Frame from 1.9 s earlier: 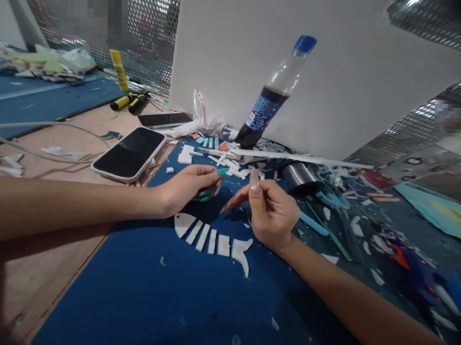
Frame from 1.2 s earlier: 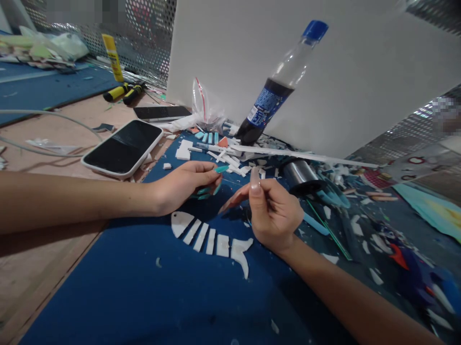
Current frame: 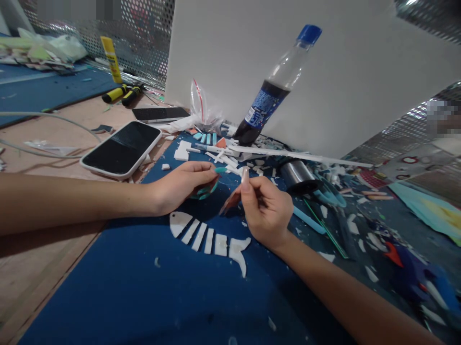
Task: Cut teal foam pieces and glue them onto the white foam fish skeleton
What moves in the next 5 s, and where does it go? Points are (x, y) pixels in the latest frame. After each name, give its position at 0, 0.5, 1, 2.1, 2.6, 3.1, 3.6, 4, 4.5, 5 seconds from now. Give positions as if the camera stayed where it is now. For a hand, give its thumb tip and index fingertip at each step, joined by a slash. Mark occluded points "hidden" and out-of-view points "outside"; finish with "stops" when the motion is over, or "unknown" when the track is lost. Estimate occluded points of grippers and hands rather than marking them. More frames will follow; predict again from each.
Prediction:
left hand: (221, 171)/(216, 181) (223, 176)/(208, 185) (218, 160)/(213, 172) (220, 160)/(214, 170) (218, 160)/(212, 163) (200, 184)/(201, 187) (214, 174)/(205, 180) (222, 169)/(215, 180) (222, 172)/(212, 185) (222, 173)/(217, 189)
right hand: (241, 185)/(237, 197) (243, 181)/(238, 192) (241, 179)/(234, 193) (249, 181)/(230, 189) (247, 169)/(236, 181) (254, 161)/(245, 177) (258, 164)/(247, 180) (251, 187)/(238, 201) (239, 191)/(229, 203) (236, 190)/(228, 202)

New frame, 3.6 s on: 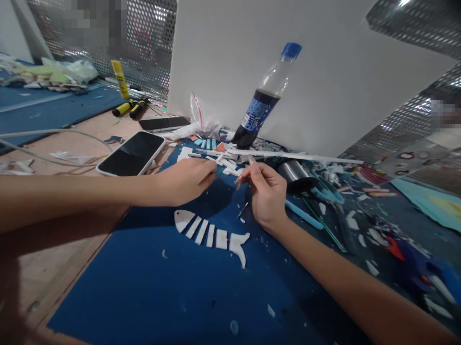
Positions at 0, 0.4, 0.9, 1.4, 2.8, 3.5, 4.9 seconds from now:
left hand: (213, 175)/(206, 182) (221, 170)/(214, 180) (220, 172)/(212, 185) (220, 174)/(216, 188) (225, 168)/(219, 181) (232, 159)/(223, 179) (222, 169)/(218, 180)
right hand: (251, 164)/(243, 179) (245, 184)/(235, 197) (235, 188)/(227, 199) (233, 188)/(226, 199) (229, 186)/(227, 202) (232, 198)/(233, 212) (238, 189)/(230, 205)

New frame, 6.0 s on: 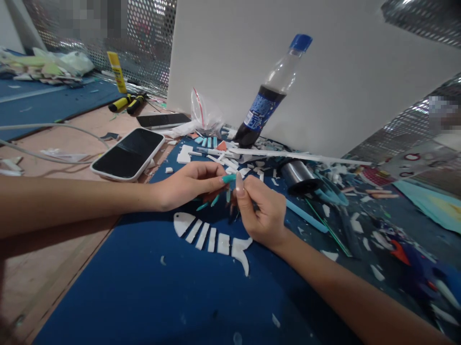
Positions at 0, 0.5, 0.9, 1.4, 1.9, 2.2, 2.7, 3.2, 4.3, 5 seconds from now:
left hand: (230, 178)/(220, 189) (224, 163)/(215, 174) (224, 161)/(216, 170) (228, 167)/(217, 174) (207, 165)/(201, 160) (201, 170)/(200, 162) (200, 170)/(197, 163) (209, 169)/(206, 168) (229, 174)/(222, 182) (226, 168)/(217, 183)
right hand: (240, 188)/(241, 208) (237, 187)/(231, 205) (251, 186)/(232, 199) (237, 187)/(234, 195) (240, 179)/(239, 191) (240, 180)/(238, 193) (240, 179)/(239, 194) (240, 179)/(239, 192) (262, 163)/(256, 179) (244, 182)/(240, 197)

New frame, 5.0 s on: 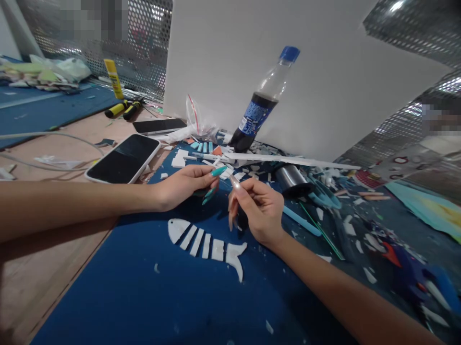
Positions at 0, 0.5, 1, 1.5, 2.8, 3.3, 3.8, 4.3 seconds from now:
thin line strung with small dark blue beads: (237, 224) (235, 227) (234, 228) (234, 228) (234, 216) stops
left hand: (220, 174)/(211, 189) (219, 175)/(212, 189) (220, 176)/(213, 190) (220, 175)/(212, 190) (205, 165)/(196, 180) (206, 171)/(199, 185) (207, 171)/(198, 184) (212, 178)/(202, 191)
right hand: (236, 188)/(233, 203) (234, 189)/(232, 203) (233, 188)/(231, 204) (233, 189)/(230, 205) (233, 175)/(223, 190) (225, 180)/(227, 203) (225, 184)/(230, 209) (243, 175)/(218, 190)

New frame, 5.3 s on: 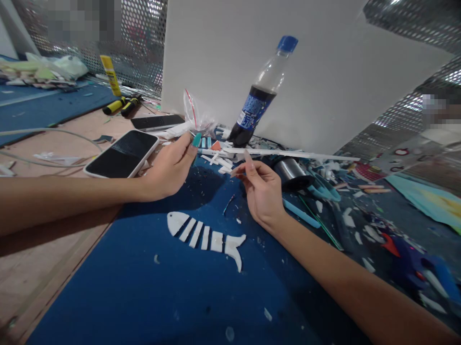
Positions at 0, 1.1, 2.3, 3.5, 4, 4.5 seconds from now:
left hand: (197, 143)/(190, 157) (206, 190)/(199, 192) (211, 185)/(205, 190) (227, 188)/(225, 191) (220, 175)/(213, 186) (216, 172)/(213, 187)
right hand: (246, 162)/(240, 170) (242, 161)/(238, 175) (244, 162)/(242, 174) (250, 161)/(248, 176) (240, 176)/(234, 189) (238, 182)/(232, 193)

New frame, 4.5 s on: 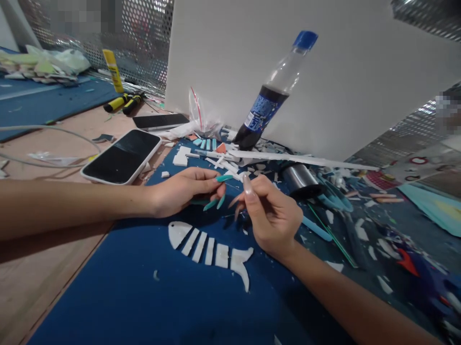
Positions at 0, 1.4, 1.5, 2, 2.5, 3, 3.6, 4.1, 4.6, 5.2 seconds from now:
thin line strung with small dark blue beads: (230, 217) (233, 223) (233, 223) (233, 218) (234, 218) (243, 221) (234, 211) hidden hidden hidden
left hand: (224, 179)/(220, 196) (227, 184)/(224, 197) (228, 185)/(222, 198) (222, 181)/(216, 207) (216, 173)/(204, 196) (221, 183)/(212, 187) (216, 200)/(213, 202) (221, 166)/(211, 183) (225, 175)/(209, 192) (227, 178)/(211, 195)
right hand: (247, 192)/(241, 205) (240, 194)/(242, 211) (240, 193)/(242, 211) (234, 192)/(236, 209) (237, 188)/(228, 204) (245, 183)/(238, 196) (257, 173)/(245, 191) (246, 195)/(238, 212) (239, 199)/(232, 214) (237, 197)/(230, 214)

